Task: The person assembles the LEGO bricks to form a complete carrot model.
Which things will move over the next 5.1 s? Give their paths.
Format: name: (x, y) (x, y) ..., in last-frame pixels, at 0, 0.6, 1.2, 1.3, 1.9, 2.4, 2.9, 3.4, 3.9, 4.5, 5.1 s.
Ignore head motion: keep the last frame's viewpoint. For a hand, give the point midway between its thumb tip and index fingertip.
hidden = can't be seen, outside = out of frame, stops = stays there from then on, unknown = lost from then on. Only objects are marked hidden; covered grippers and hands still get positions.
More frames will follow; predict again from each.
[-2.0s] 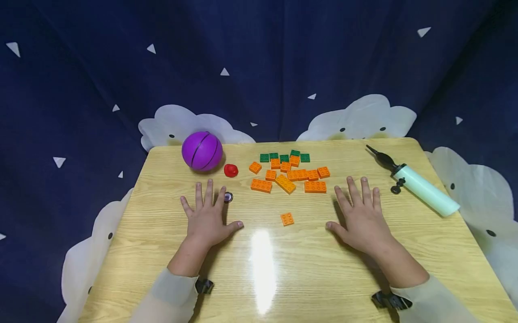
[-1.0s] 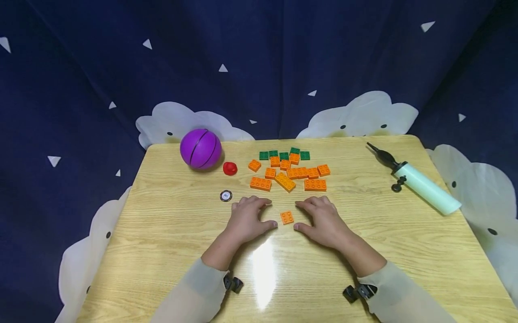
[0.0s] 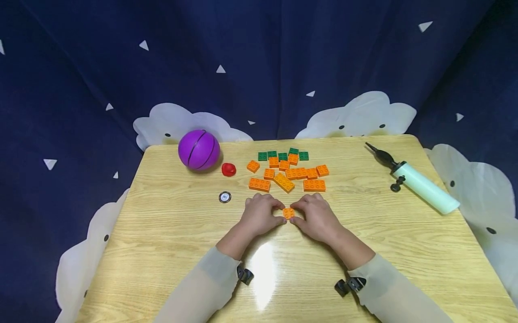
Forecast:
long orange brick: (314, 186) (314, 186) (314, 186) (314, 186) (314, 185) (310, 189) (302, 197) (295, 203) (292, 207) stops
left hand: (287, 214) (290, 210) (290, 210) (290, 210) (290, 210) (290, 209) (288, 205) (289, 203) (287, 207) stops
right hand: (292, 212) (301, 200) (313, 187) (315, 185) (320, 185) (316, 189) (307, 197) (300, 203) (297, 206) stops

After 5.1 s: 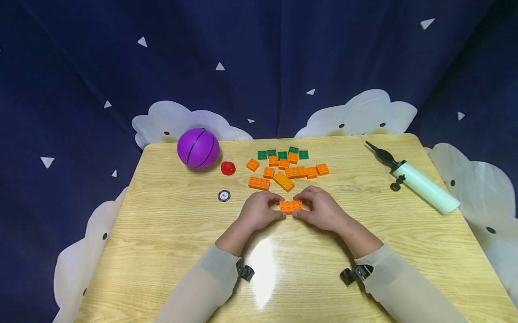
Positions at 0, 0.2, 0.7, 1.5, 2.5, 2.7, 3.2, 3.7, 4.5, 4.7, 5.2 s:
long yellow-orange brick: (283, 181) (283, 181) (283, 181) (284, 181) (291, 187) (292, 188) (296, 193) (300, 202) stops
right hand: (296, 206) (297, 201) (294, 190) (289, 185) (297, 187) (299, 187) (302, 193) (305, 201) (306, 204) stops

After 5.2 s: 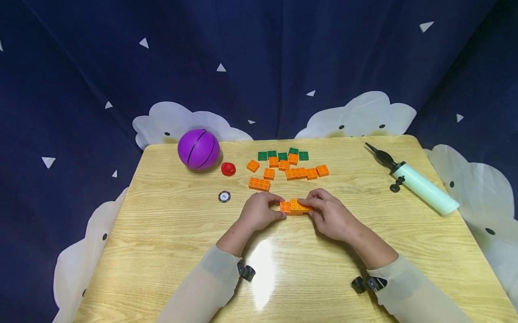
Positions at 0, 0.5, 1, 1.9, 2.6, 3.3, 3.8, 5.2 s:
long orange brick: (260, 184) (260, 184) (260, 184) (260, 184) (259, 184) (263, 190) (270, 195) (278, 203)
left hand: (287, 208) (287, 208) (287, 208) (264, 186) (261, 184) (265, 191) (272, 196) (283, 202)

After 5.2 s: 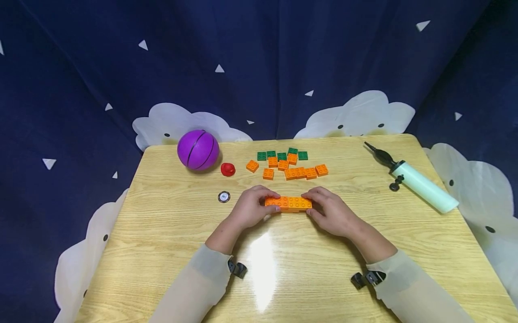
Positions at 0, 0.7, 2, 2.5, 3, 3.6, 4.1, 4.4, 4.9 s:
small square orange brick: (321, 170) (321, 170) (321, 170) (322, 170) (322, 173) (313, 187) (308, 197) stops
right hand: (306, 203) (308, 194) (322, 169) (324, 170) (324, 173) (315, 187) (309, 197) stops

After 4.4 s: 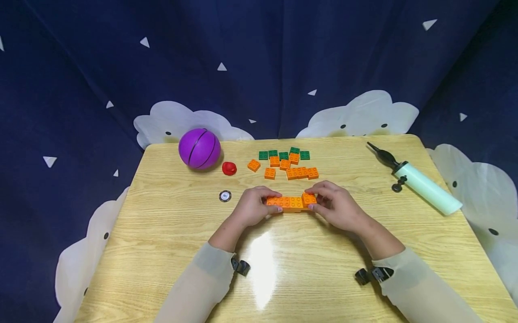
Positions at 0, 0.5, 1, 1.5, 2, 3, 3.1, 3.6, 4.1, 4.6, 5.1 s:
right hand: (309, 200) (309, 200) (309, 201) (308, 201) (308, 201) (308, 189) (309, 186) (311, 181) (313, 173) stops

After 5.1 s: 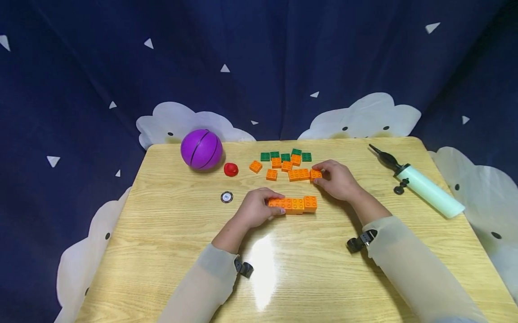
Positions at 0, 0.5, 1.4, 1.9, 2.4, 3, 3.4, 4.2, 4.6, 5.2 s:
small square orange brick: (316, 175) (313, 178) (301, 191) (297, 198) (299, 201) stops
right hand: (316, 174) (313, 178) (299, 191) (297, 198) (298, 201) (298, 203) (298, 203) (299, 189) (302, 178) (302, 175)

